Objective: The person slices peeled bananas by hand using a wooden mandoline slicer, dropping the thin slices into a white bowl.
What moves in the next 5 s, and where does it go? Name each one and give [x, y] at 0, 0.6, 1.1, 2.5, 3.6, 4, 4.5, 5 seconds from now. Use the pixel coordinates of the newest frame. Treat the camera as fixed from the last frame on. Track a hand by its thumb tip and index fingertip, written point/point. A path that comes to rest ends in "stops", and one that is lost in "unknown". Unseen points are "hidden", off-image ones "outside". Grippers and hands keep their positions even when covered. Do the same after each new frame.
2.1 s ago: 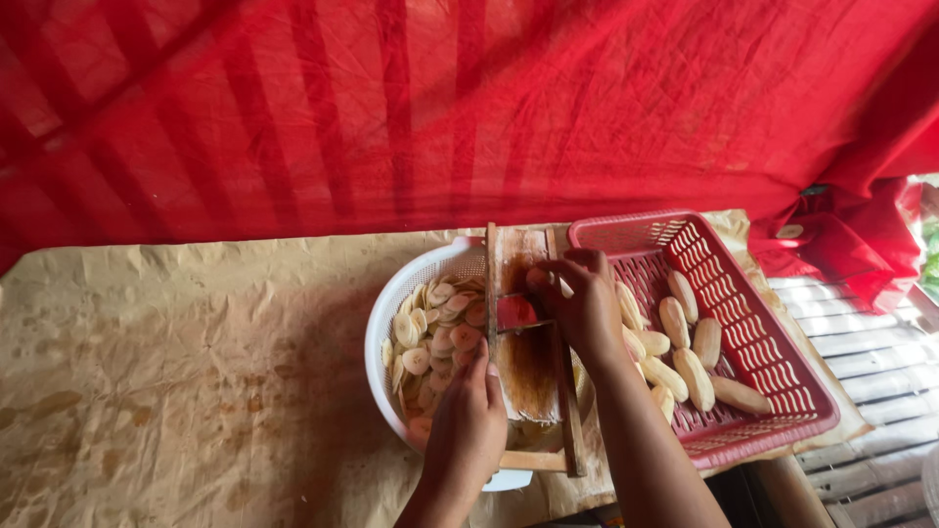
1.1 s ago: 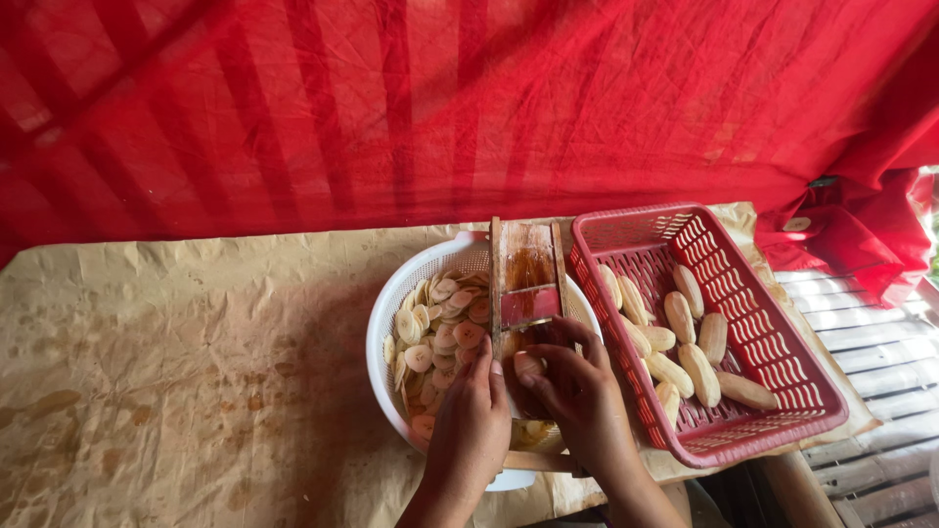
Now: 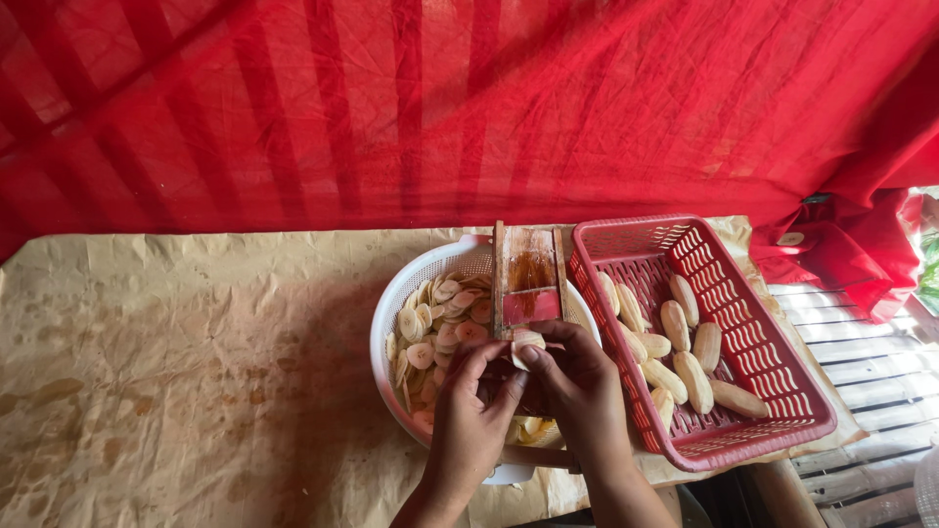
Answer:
short peeled banana piece: [527, 348] [532, 358] [536, 284] [527, 287] [541, 356] [535, 353] [528, 351] [532, 304]
left hand: [523, 373]/[516, 340] [452, 347]/[415, 305] [498, 376]/[478, 342] [499, 378]/[483, 344] [522, 372]/[515, 359] [524, 362]/[522, 357] [454, 325]/[457, 295] [510, 393]/[489, 339]
right hand: [531, 350]/[530, 329] [538, 357]/[545, 337] [540, 280]/[545, 266] [525, 288]/[531, 272] [551, 358]/[552, 341] [554, 358]/[557, 338] [534, 356]/[538, 337] [533, 300]/[542, 286]

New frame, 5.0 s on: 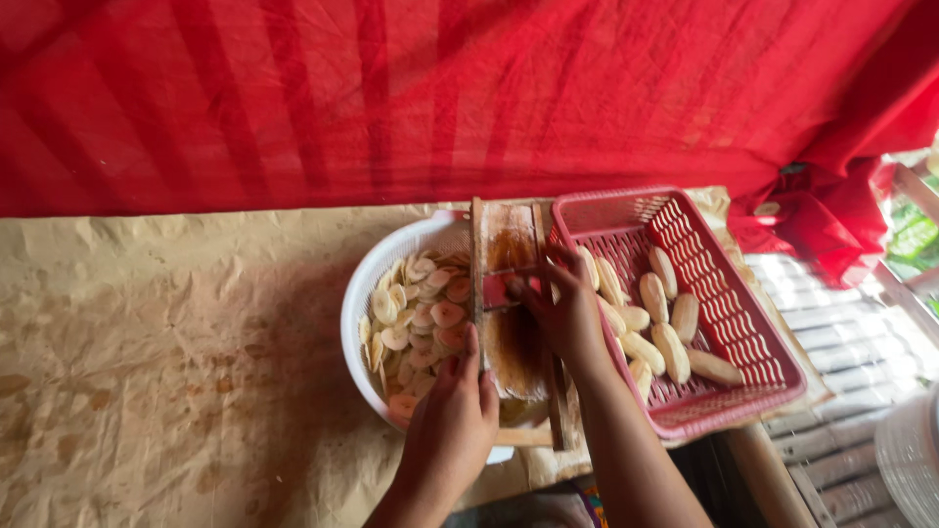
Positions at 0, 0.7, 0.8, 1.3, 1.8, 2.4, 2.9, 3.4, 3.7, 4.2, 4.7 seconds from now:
short peeled banana piece: [515, 287] [515, 279] [510, 286] [517, 280] [509, 304] [497, 326] [498, 323] [508, 295] [506, 314] [524, 219] hidden
right hand: [515, 283]/[525, 269] [514, 283]/[522, 265] [512, 290]/[517, 271] [514, 284]/[522, 267] [506, 307]/[511, 292] [495, 330]/[496, 310] [501, 328]/[503, 308] [510, 297]/[513, 281] [508, 323]/[512, 313] [522, 222]/[530, 214] [580, 263]/[590, 251]

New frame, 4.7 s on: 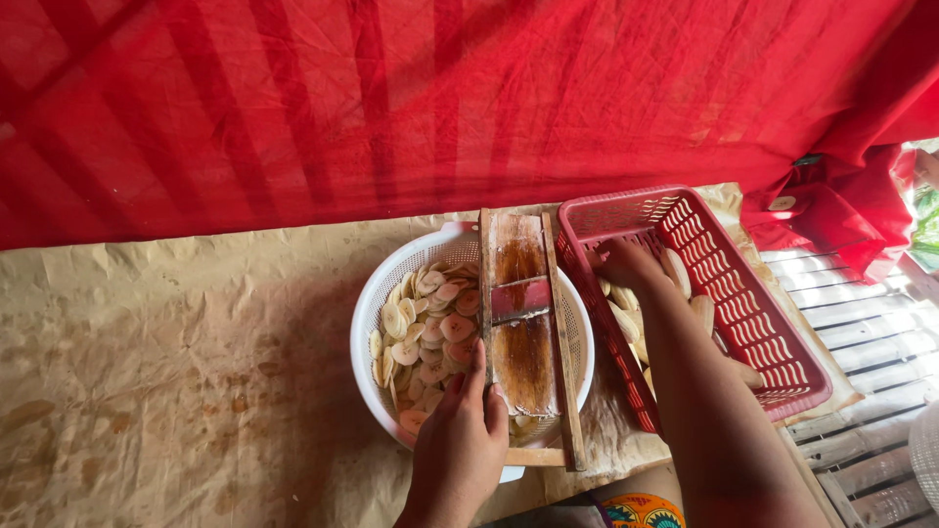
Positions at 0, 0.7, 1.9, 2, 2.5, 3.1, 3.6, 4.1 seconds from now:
whole peeled banana: [603, 277] [535, 360] [523, 278] [520, 300] [526, 280] [522, 293] [522, 270] [528, 288]
right hand: [584, 266]/[594, 253] [556, 377]/[552, 342] [531, 277]/[528, 243] [525, 293]/[514, 255] [527, 271]/[517, 234] [525, 284]/[517, 248] [529, 270]/[518, 235] [528, 280]/[520, 247]

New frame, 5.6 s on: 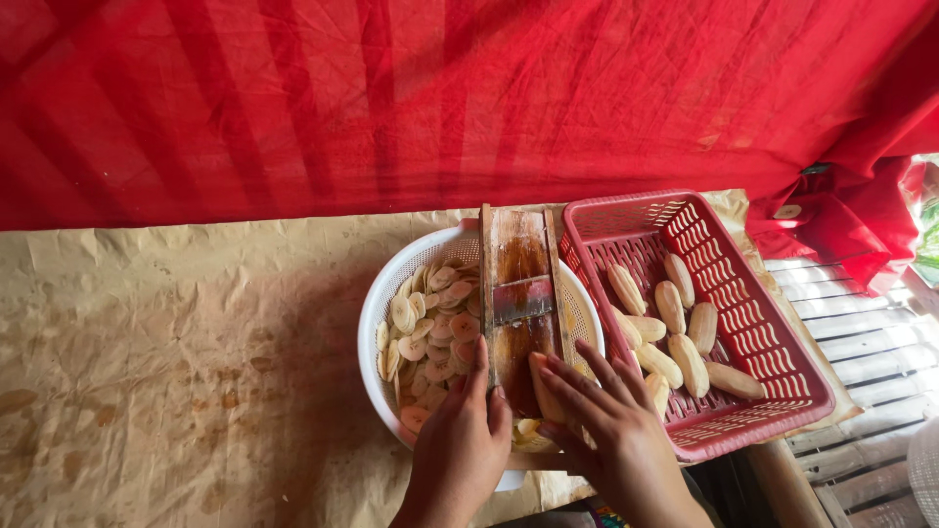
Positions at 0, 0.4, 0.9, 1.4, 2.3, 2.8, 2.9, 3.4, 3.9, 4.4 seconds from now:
whole peeled banana: [546, 387] [539, 325] [534, 290] [546, 280] [542, 315] [545, 369] [541, 292] [547, 319] [547, 368] [542, 376]
right hand: [548, 410]/[544, 348] [540, 348]/[538, 295] [535, 306]/[529, 258] [536, 286]/[538, 243] [548, 354]/[538, 294] [554, 400]/[533, 348] [543, 307]/[534, 265] [551, 360]/[540, 307] [540, 398]/[535, 348] [546, 392]/[532, 342]

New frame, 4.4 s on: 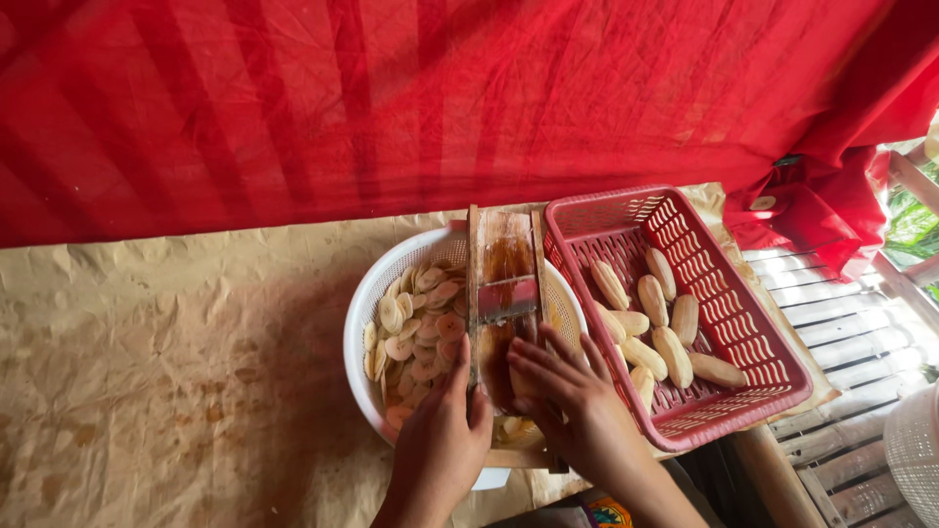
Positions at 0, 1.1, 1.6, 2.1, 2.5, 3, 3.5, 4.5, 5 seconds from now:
wooden mandoline slicer: [509, 336] [463, 319] [480, 331] [510, 346] [512, 340] [512, 347] [513, 339] [511, 350] [513, 348]
whole peeled banana: [522, 374] [503, 234] [503, 234] [524, 298] [534, 284] [537, 328] [530, 377] [531, 282] [533, 284]
left hand: [482, 391]/[455, 328] [415, 375]/[405, 322] [444, 386]/[427, 331] [480, 393]/[460, 337] [483, 398]/[464, 339] [483, 397]/[463, 337] [481, 398]/[461, 336] stops
right hand: [529, 391]/[514, 342] [582, 240]/[570, 215] [569, 290]/[559, 271] [529, 318]/[519, 290] [531, 299]/[526, 267] [538, 355]/[530, 319] [540, 403]/[527, 364] [532, 297]/[521, 266] [531, 292]/[524, 260]

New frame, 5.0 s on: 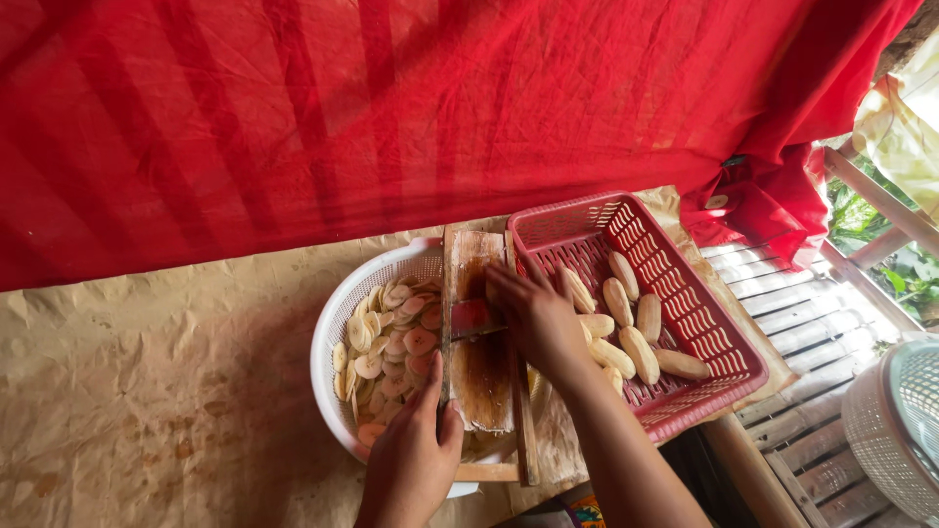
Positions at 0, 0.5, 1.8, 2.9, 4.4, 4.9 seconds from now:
whole peeled banana: [496, 289] [496, 329] [490, 318] [501, 304] [491, 331] [487, 352]
right hand: [496, 297]/[488, 266] [500, 356]/[486, 332] [490, 326]/[487, 298] [498, 311]/[496, 286] [494, 342]/[488, 316] [487, 357]/[484, 335]

